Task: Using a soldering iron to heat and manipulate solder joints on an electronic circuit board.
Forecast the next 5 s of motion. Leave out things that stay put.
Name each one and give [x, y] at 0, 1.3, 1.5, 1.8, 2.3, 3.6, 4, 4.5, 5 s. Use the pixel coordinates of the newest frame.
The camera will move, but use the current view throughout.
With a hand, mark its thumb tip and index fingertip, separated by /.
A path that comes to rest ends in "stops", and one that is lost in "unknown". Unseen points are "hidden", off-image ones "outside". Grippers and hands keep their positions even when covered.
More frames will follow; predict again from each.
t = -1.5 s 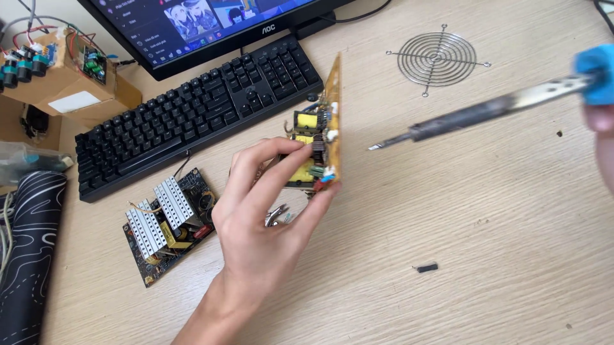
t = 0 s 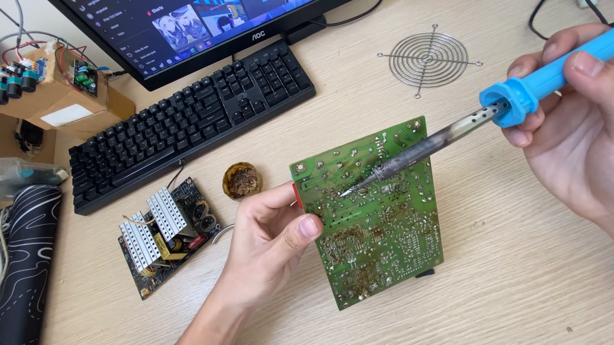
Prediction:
green circuit board: [369, 211] [370, 217] [373, 191] [355, 183] [342, 184] [336, 192] [324, 185] [319, 181] [330, 187]
blue-handled soldering iron: [501, 107] [483, 113] [500, 110] [492, 105] [485, 107] [480, 115] [469, 120] [461, 122] [463, 122]
left hand: [320, 223]/[340, 184] [341, 238]/[351, 200] [369, 253]/[354, 195] [382, 242]/[343, 193] [381, 231]/[335, 195] [365, 225]/[327, 202] [353, 221]/[313, 198] [349, 220]/[307, 197] [352, 220]/[321, 203]
right hand: [567, 61]/[550, 58] [532, 69]/[515, 70] [549, 59]/[526, 63] [541, 58]/[525, 64] [535, 62]/[517, 68] [531, 74]/[515, 74] [523, 81]/[509, 78] [517, 86]/[503, 84] [515, 84]/[500, 79]

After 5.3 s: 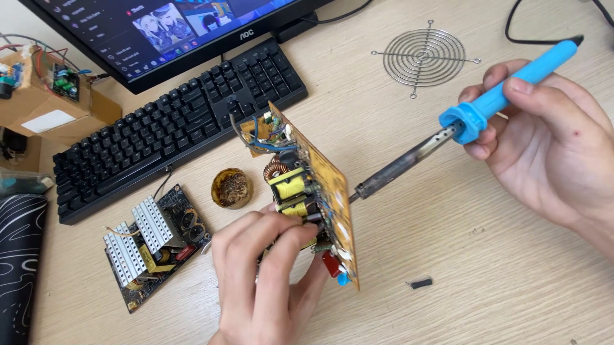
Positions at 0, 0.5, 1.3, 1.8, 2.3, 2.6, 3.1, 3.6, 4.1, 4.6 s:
green circuit board: [315, 196] [287, 189] [286, 209] [333, 205] [351, 242] [354, 244] [356, 249] [370, 260] [372, 276] [372, 280]
blue-handled soldering iron: [459, 126] [459, 137] [474, 147] [457, 126] [469, 124] [474, 124] [468, 127] [468, 129] [461, 136] [459, 136]
left hand: [330, 234]/[307, 225] [297, 242]/[291, 244] [307, 247]/[283, 267] [305, 238]/[299, 184] [296, 220]/[329, 194] [299, 218]/[331, 201] [295, 219]/[331, 215] [305, 217]/[341, 222] [321, 221]/[334, 242] [325, 222]/[361, 225]
right hand: [509, 87]/[487, 88] [513, 95]/[486, 96] [536, 99]/[502, 97] [515, 91]/[494, 87] [526, 79]/[510, 78] [535, 77]/[518, 73] [523, 82]/[508, 78] [513, 81]/[500, 78] [498, 92]/[484, 89] [494, 92]/[480, 89]

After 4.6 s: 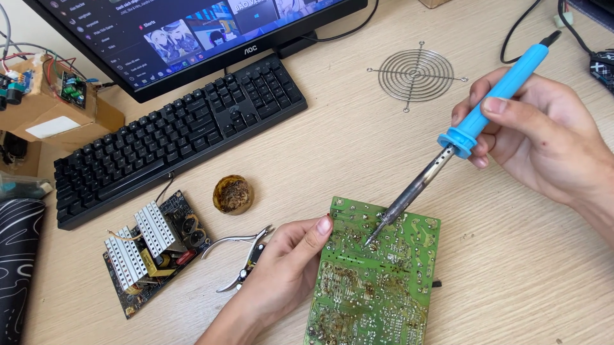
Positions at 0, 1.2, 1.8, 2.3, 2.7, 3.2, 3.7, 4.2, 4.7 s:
green circuit board: [374, 282] [372, 279] [372, 281] [371, 283] [370, 281] [371, 279] [370, 272] [363, 263] [364, 268]
blue-handled soldering iron: [454, 146] [457, 147] [458, 150] [448, 153] [448, 149] [447, 148] [446, 145] [439, 140] [444, 141]
left hand: [329, 225]/[363, 229] [333, 221]/[358, 230] [344, 219]/[318, 256] [342, 223]/[316, 257] [339, 220]/[306, 255] [340, 218]/[312, 255] [331, 216]/[364, 223] [314, 213]/[324, 212] [324, 212]/[359, 216]
right hand: [485, 106]/[472, 102] [489, 105]/[475, 103] [487, 108]/[473, 102] [475, 113]/[460, 109] [473, 109]/[461, 107] [471, 110]/[458, 106] [470, 122]/[459, 105] [464, 122]/[457, 101] [469, 121]/[461, 100]

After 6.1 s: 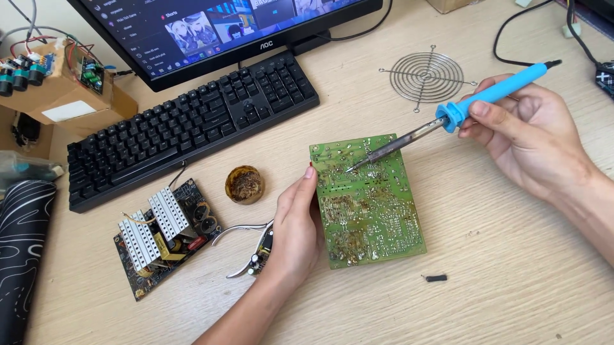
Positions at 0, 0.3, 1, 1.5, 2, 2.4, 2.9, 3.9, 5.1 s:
green circuit board: [366, 199] [367, 198] [365, 199] [365, 203] [374, 217] [377, 234] [380, 244] [379, 240] [377, 212]
blue-handled soldering iron: [446, 120] [444, 121] [450, 119] [451, 119] [465, 120] [476, 124] [485, 126] [490, 120] [579, 98]
left hand: [312, 173]/[309, 176] [311, 173]/[312, 174] [311, 178]/[314, 169] [313, 178]/[314, 172] [322, 178]/[347, 174] [332, 182]/[334, 186] [345, 185]/[334, 224] [334, 183]/[338, 187] [330, 209]/[352, 191]
right hand: [476, 107]/[476, 92] [474, 107]/[473, 94] [480, 105]/[481, 89] [481, 107]/[479, 91] [495, 106]/[493, 85] [508, 102]/[508, 81] [518, 103]/[515, 79] [525, 96]/[524, 75] [572, 101]/[591, 97]

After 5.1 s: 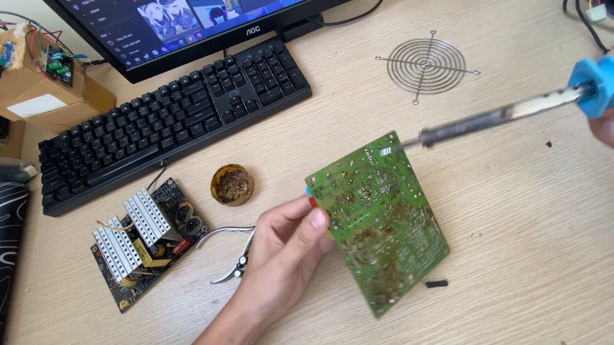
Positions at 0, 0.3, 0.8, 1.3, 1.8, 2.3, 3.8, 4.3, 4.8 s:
green circuit board: [377, 220] [382, 227] [392, 231] [395, 236] [394, 236] [395, 238] [395, 239] [395, 240] [391, 236]
blue-handled soldering iron: [587, 89] [527, 121] [509, 125] [504, 127] [500, 127] [493, 128] [478, 130] stops
left hand: [326, 218]/[350, 196] [339, 242]/[352, 205] [345, 243]/[358, 227] [345, 242]/[364, 225] [343, 241]/[363, 219] [345, 245]/[347, 247] [346, 244]/[363, 225] [342, 238]/[363, 215] [340, 231]/[360, 204]
right hand: [580, 92]/[601, 89] [562, 102]/[536, 100] [539, 105]/[516, 102] [532, 105]/[507, 106] [529, 107]/[505, 106] [520, 105]/[497, 105] [500, 109]/[481, 115] [494, 112]/[475, 117] [499, 112]/[481, 113]

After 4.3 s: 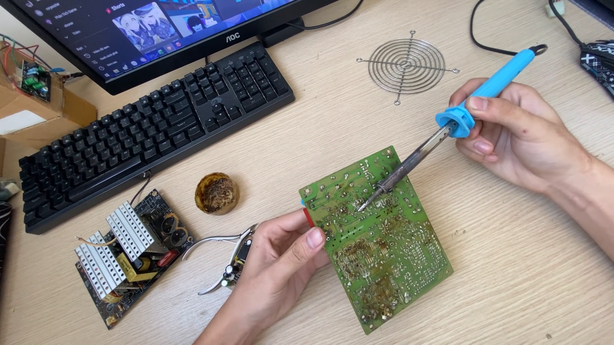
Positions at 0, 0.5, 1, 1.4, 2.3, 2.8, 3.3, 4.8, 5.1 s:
green circuit board: [377, 237] [373, 233] [373, 234] [373, 233] [373, 234] [373, 235] [374, 235] [389, 258] [387, 256]
blue-handled soldering iron: [452, 125] [453, 123] [453, 124] [457, 121] [461, 119] [461, 119] [458, 122] [470, 124] [469, 124]
left hand: [324, 237]/[346, 213] [322, 230]/[342, 202] [320, 229]/[342, 203] [320, 229]/[342, 203] [321, 230]/[343, 202] [322, 230]/[343, 202] [323, 231]/[343, 201] [334, 240]/[360, 222] [334, 237]/[357, 222]
right hand: [470, 105]/[452, 111] [475, 106]/[458, 107] [475, 104]/[458, 105] [478, 104]/[461, 103] [483, 102]/[465, 102] [484, 102]/[466, 101] [481, 103]/[463, 103] [486, 104]/[474, 110] [486, 104]/[473, 108]

